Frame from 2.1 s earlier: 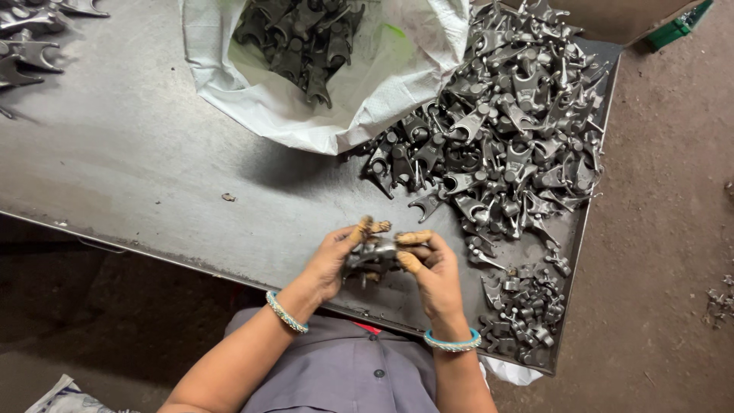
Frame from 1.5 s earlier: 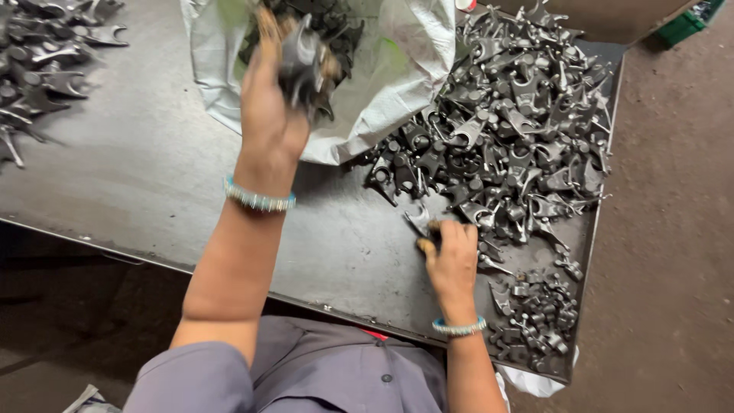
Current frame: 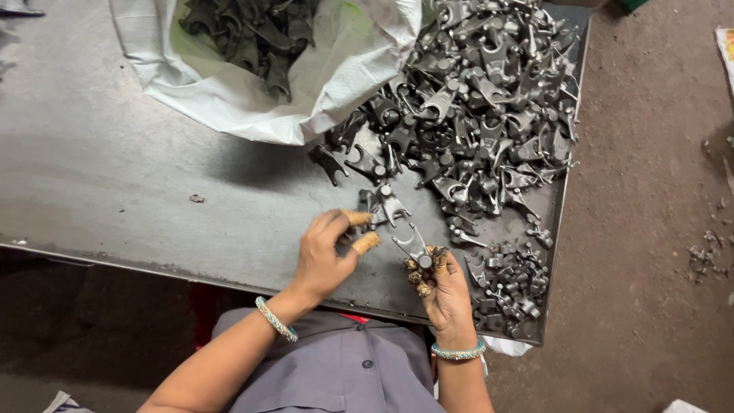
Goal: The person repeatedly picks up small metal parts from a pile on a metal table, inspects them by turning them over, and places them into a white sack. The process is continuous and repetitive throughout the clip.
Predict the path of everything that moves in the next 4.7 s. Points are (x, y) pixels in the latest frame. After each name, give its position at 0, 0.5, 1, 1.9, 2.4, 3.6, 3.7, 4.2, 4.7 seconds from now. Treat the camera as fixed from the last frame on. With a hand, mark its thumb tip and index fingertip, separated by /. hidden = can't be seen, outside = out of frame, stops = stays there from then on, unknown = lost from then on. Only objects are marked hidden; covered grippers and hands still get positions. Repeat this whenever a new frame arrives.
metal shift fork: (416, 250) (415, 241) (422, 236) hidden hidden hidden hidden hidden hidden
metal shift fork: (366, 206) (366, 206) (366, 206) (354, 209) (368, 241) (329, 245) (335, 253) (330, 259) (331, 261)
metal shift fork: (391, 204) (391, 204) (391, 204) (391, 204) (391, 204) (400, 236) (403, 237) (345, 236) (351, 243)
metal shift fork: hidden hidden hidden (377, 214) (377, 214) (377, 214) (377, 214) (382, 201) (368, 233)
left hand: (373, 240)/(365, 219) (363, 240)/(359, 223) (353, 235)/(349, 218) (345, 203)/(343, 195) (347, 225)/(358, 225) (329, 195)/(353, 200) (337, 201)/(359, 207) (333, 199)/(356, 212) (341, 201)/(362, 207)
right hand: (439, 252)/(429, 249) (437, 251)/(427, 245) (434, 247)/(428, 235) (602, 288)/(624, 287) (384, 248)/(391, 221) (418, 246)/(424, 213) (421, 246)/(423, 214) (377, 210)/(400, 188) (391, 238)/(393, 215)

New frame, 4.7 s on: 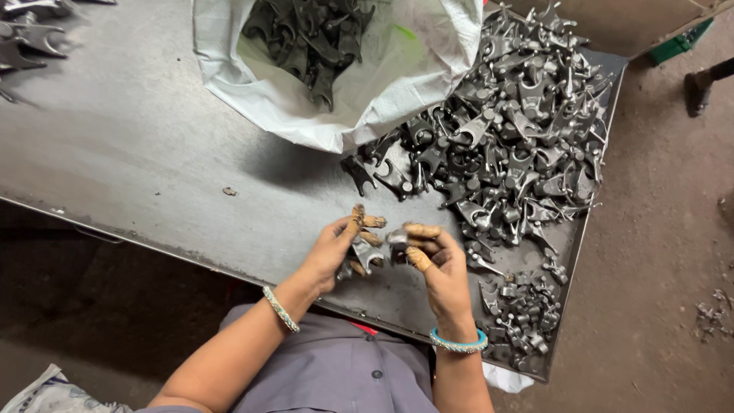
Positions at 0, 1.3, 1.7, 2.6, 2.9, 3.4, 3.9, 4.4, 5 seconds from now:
metal shift fork: (344, 270) hidden (345, 276) (323, 265) (330, 269) (347, 275) hidden hidden hidden
metal shift fork: (393, 178) (416, 250) (406, 252) (336, 235) (344, 241) (365, 251) (311, 42) hidden hidden
metal shift fork: (359, 174) (359, 174) (359, 174) (407, 225) (420, 244) (399, 232) hidden hidden hidden
metal shift fork: hidden hidden hidden hidden hidden hidden (417, 170) (406, 247) (430, 258)
left hand: (362, 212)/(381, 221) (385, 228)/(386, 213) (363, 221)/(390, 226) (333, 208)/(362, 204) (339, 208)/(370, 214) (360, 210)/(381, 220) (270, 2)/outside (347, 174)/(322, 118) (373, 238)/(369, 217)
right hand: (406, 254)/(410, 232) (430, 268)/(445, 254) (435, 253)/(422, 245) (401, 225)/(413, 209) (431, 238)/(428, 219) (385, 226)/(398, 214) (404, 178)/(434, 162) (410, 268)/(442, 247) (452, 256)/(443, 253)

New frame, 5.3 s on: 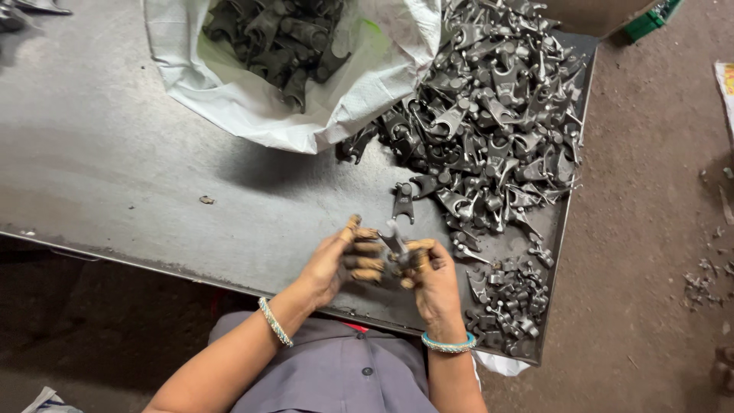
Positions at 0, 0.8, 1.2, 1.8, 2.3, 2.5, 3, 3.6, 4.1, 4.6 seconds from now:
metal shift fork: (396, 250) (350, 263) (350, 272) (321, 263) (317, 262) (325, 262) (334, 276) (336, 272) (329, 260) hidden
metal shift fork: (404, 200) (414, 237) (367, 260) (343, 256) (337, 253) (345, 252) hidden hidden hidden hidden
metal shift fork: (425, 187) (425, 187) (425, 187) (385, 209) (395, 221) (399, 239) (352, 258) (354, 253) (350, 236) hidden
metal shift fork: hidden hidden hidden hidden hidden hidden (425, 233) (417, 258) (361, 232) hidden
left hand: (358, 220)/(379, 229) (374, 240)/(387, 219) (361, 219)/(390, 226) (335, 214)/(355, 213) (332, 215)/(353, 213) (342, 217)/(363, 214) (334, 219)/(368, 229) (344, 219)/(376, 226) (340, 205)/(375, 203) (278, 7)/outside
right hand: (420, 242)/(409, 241) (431, 239)/(430, 216) (413, 214)/(420, 199) (396, 233)/(408, 211) (406, 220)/(408, 219) (426, 227)/(417, 226) (409, 238)/(428, 218) (431, 254)/(427, 233) (443, 230)/(480, 202) (392, 225)/(405, 210)

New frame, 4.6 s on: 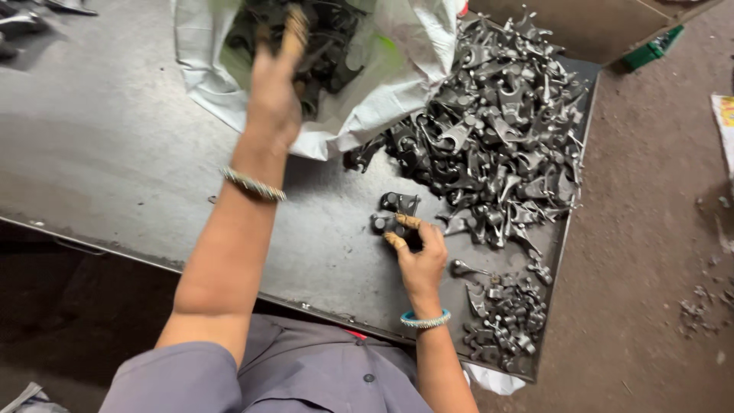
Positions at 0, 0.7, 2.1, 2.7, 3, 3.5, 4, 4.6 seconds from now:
metal shift fork: (411, 239) (409, 261) (336, 248) (347, 274) (335, 277) (338, 279) (337, 284) (339, 303)
metal shift fork: (385, 223) (385, 223) (376, 219) (375, 252) (345, 252) (346, 256) (347, 262) (356, 289)
metal shift fork: (399, 203) (399, 203) (399, 203) (399, 203) (390, 198) (406, 244) (411, 255) (392, 263)
left hand: (298, 19)/outside (369, 252)/(360, 229) (331, 225)/(347, 215) (342, 219)/(365, 228) (331, 215)/(356, 223) (335, 220)/(359, 227) (340, 223)/(363, 234) (370, 254)/(383, 258)
right hand: (394, 236)/(407, 221) (432, 260)/(415, 262) (383, 232)/(382, 209) (389, 250)/(393, 226) (393, 208)/(392, 180) (422, 252)/(430, 221) (428, 266)/(437, 235) (412, 270)/(409, 254)

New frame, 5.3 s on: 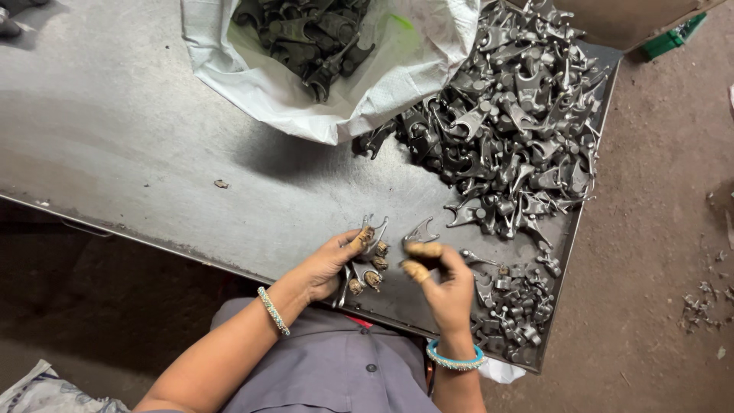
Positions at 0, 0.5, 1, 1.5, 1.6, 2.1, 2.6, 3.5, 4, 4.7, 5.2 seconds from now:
metal shift fork: (343, 287) (334, 272) (349, 281) (324, 219) (322, 153) hidden hidden hidden hidden hidden hidden
metal shift fork: (361, 271) (352, 255) hidden hidden hidden hidden hidden hidden hidden hidden hidden
metal shift fork: (372, 234) (352, 221) (371, 235) (340, 159) (312, 73) hidden hidden hidden hidden hidden hidden
metal shift fork: (419, 235) (421, 241) (418, 260) (339, 190) (323, 113) hidden hidden hidden hidden hidden hidden
metal shift fork: (474, 257) (474, 257) (474, 257) (474, 257) (473, 257) (424, 250) (403, 253) (350, 253) (348, 249) (317, 236) (332, 236)
metal shift fork: hidden hidden hidden hidden hidden hidden hidden hidden (434, 218) (391, 220) (404, 264)
metal shift fork: hidden hidden hidden hidden hidden hidden hidden hidden (419, 190) (369, 206) (369, 206)
left hand: (369, 234)/(384, 233) (355, 227)/(372, 224) (360, 226)/(388, 232) (323, 147)/(360, 147) (298, 65)/(334, 67) (360, 173)/(349, 151) (388, 243)/(388, 237) (356, 215)/(367, 220) (369, 205)/(376, 205) (354, 236)/(341, 202) (357, 230)/(335, 202)
right hand: (407, 264)/(415, 247) (430, 251)/(444, 224) (427, 258)/(431, 237) (447, 262)/(476, 244) (444, 263)/(469, 247) (419, 271)/(445, 251) (423, 254)/(407, 246) (473, 215)/(524, 194) (410, 223)/(442, 196) (402, 238)/(421, 203) (407, 279)/(428, 251)

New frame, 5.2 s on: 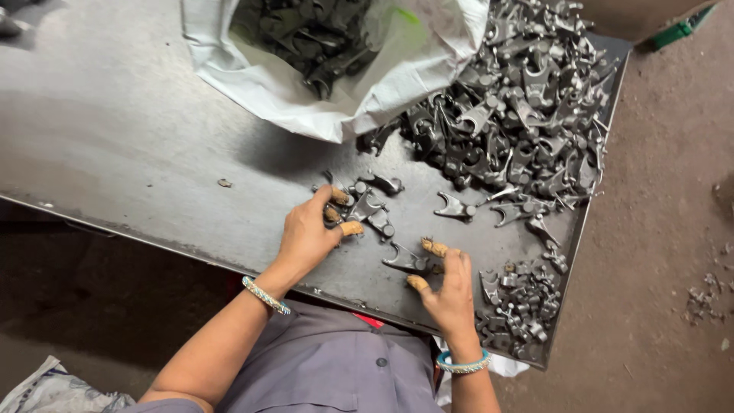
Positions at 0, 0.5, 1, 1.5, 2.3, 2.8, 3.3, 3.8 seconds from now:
metal shift fork: (340, 232) (350, 237) (351, 263) (329, 241) (305, 242) (264, 214) (268, 214) hidden
metal shift fork: (408, 262) (420, 258) (383, 260) (345, 228) (322, 224) (282, 201) (286, 185) hidden
metal shift fork: (380, 223) (380, 223) (380, 223) (411, 231) (574, 343) outside hidden hidden
metal shift fork: (333, 193) (342, 204) (342, 204) hidden hidden hidden hidden hidden
left hand: (361, 228)/(339, 199) (383, 247)/(369, 213) (361, 224)/(377, 226) (344, 202)/(352, 197) (322, 228)/(330, 201) (281, 200)/(288, 176) (292, 190)/(301, 152) (348, 4)/outside
right hand: (412, 276)/(433, 248) (441, 260)/(435, 257) (408, 258)/(410, 249) (401, 234)/(420, 217) (571, 335)/(582, 330) (507, 397)/outside (503, 399)/(494, 410) (481, 365)/(478, 370)

